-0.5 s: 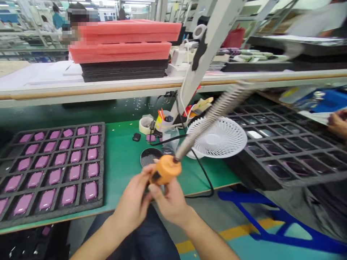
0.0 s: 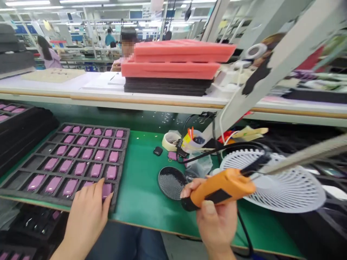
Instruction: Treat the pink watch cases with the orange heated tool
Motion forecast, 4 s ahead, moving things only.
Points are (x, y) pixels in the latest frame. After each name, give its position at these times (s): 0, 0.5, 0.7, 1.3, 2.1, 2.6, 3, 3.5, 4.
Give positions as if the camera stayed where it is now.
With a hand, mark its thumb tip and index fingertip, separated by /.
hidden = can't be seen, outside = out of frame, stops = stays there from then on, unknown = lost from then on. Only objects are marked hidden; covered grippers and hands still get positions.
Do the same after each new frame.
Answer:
orange corded hand tool: (220, 190) (239, 205) (244, 202) (225, 188) (221, 195) (228, 199) (220, 203) (215, 202) (209, 207)
pink watch case: (107, 191) (115, 198) (144, 194) (145, 192) (147, 202) (147, 207) (148, 210) stops
round black perforated dish: (173, 183) (173, 183) (173, 183) (169, 190) (164, 190) stops
left hand: (108, 192)/(104, 181) (117, 197)/(121, 183) (143, 200)/(148, 195) (160, 210)/(166, 208) (148, 209)/(152, 204) (150, 215)/(156, 210) (152, 217)/(157, 214) stops
right hand: (207, 198)/(201, 188) (232, 208)/(217, 196) (230, 211)/(224, 190) (215, 195)/(200, 178) (203, 199)/(188, 182) (203, 202)/(189, 182) (205, 208)/(175, 182) (198, 207)/(172, 182) (187, 212)/(165, 185)

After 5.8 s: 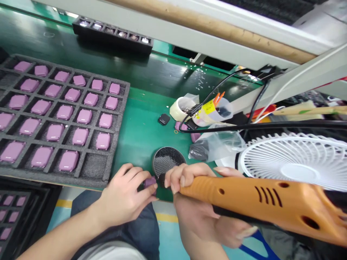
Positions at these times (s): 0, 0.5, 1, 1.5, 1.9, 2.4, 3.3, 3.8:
orange corded hand tool: (255, 201) (246, 200) (241, 197) (236, 201) (265, 203) (251, 183) (267, 206) (248, 203)
left hand: (154, 194)/(155, 186) (155, 194)/(155, 186) (156, 194)/(155, 186) (156, 194)/(155, 186) (156, 196)/(153, 185) (150, 192)/(152, 187) (146, 188)/(155, 187) (147, 189)/(156, 186)
right hand: (272, 235)/(224, 173) (270, 237)/(216, 171) (267, 243)/(209, 170) (232, 222)/(204, 171) (282, 233)/(224, 171) (260, 204)/(221, 163) (299, 245)/(231, 178) (272, 240)/(210, 175)

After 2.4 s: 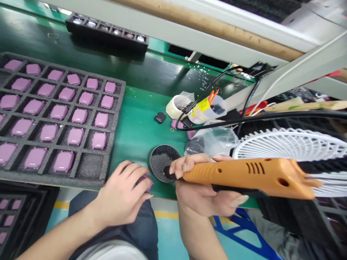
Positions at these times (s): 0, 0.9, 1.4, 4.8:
orange corded hand tool: (244, 177) (258, 199) (240, 196) hidden
right hand: (252, 197)/(215, 158) (287, 235)/(225, 173) (263, 231)/(204, 171) unknown

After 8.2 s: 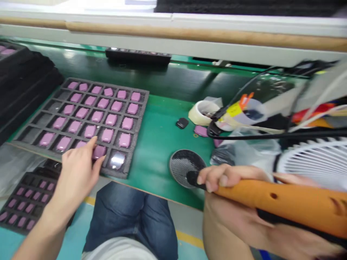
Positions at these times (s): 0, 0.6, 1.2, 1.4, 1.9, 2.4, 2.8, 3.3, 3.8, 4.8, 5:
orange corded hand tool: (282, 202) (304, 204) (257, 187) (253, 185) (245, 186) (241, 185) (282, 190) (293, 200) (267, 196) (243, 194) (290, 201)
pink watch case: (99, 152) (163, 183) (165, 182) (165, 182) (165, 182) (164, 182) (164, 183) (167, 185) (167, 185) (167, 185) (165, 183)
left hand: (102, 155)/(97, 137) (163, 191)/(174, 187) (168, 188)/(172, 187) (168, 189)/(173, 186) (169, 190)/(173, 185) (170, 189)/(173, 185) (167, 193)/(173, 186) (169, 196)/(175, 189) (172, 197)/(175, 191) (173, 197)/(174, 191) (173, 198)/(173, 188)
right hand: (343, 253)/(282, 179) (343, 253)/(269, 173) (304, 233)/(230, 162) (267, 217)/(228, 163) (238, 203)/(220, 162) (260, 227)/(218, 164) (300, 215)/(251, 166) (336, 237)/(258, 170) (310, 236)/(236, 171) (267, 235)/(211, 169) (318, 233)/(242, 169)

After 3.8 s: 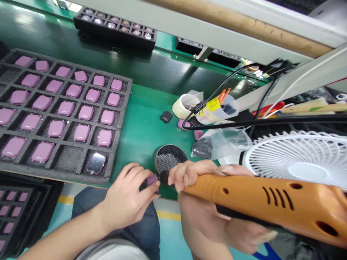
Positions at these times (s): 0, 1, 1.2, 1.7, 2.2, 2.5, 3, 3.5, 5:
orange corded hand tool: (260, 201) (241, 203) (280, 204) (259, 185) (277, 206) (264, 205) (249, 203) (238, 206) (262, 206)
right hand: (304, 244)/(227, 172) (269, 252)/(204, 173) (307, 237)/(232, 169) (284, 215)/(228, 162) (344, 252)/(244, 174) (317, 251)/(224, 174) (263, 236)/(209, 172) (258, 256)/(200, 175) (290, 237)/(221, 178)

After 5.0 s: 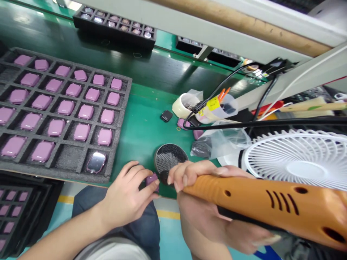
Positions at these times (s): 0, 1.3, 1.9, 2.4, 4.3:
orange corded hand tool: (262, 203) (276, 201) (267, 198) (266, 200) (253, 181)
pink watch case: (151, 178) (148, 178) (150, 182) (149, 182) (73, 148)
left hand: (156, 191)/(158, 184) (156, 193)/(158, 182) (149, 188)/(155, 185) (152, 188)/(156, 184) (65, 155)/(73, 144)
right hand: (289, 233)/(221, 176) outside/(237, 172) (313, 237)/(230, 174) (299, 231)/(227, 174) (268, 201)/(229, 167)

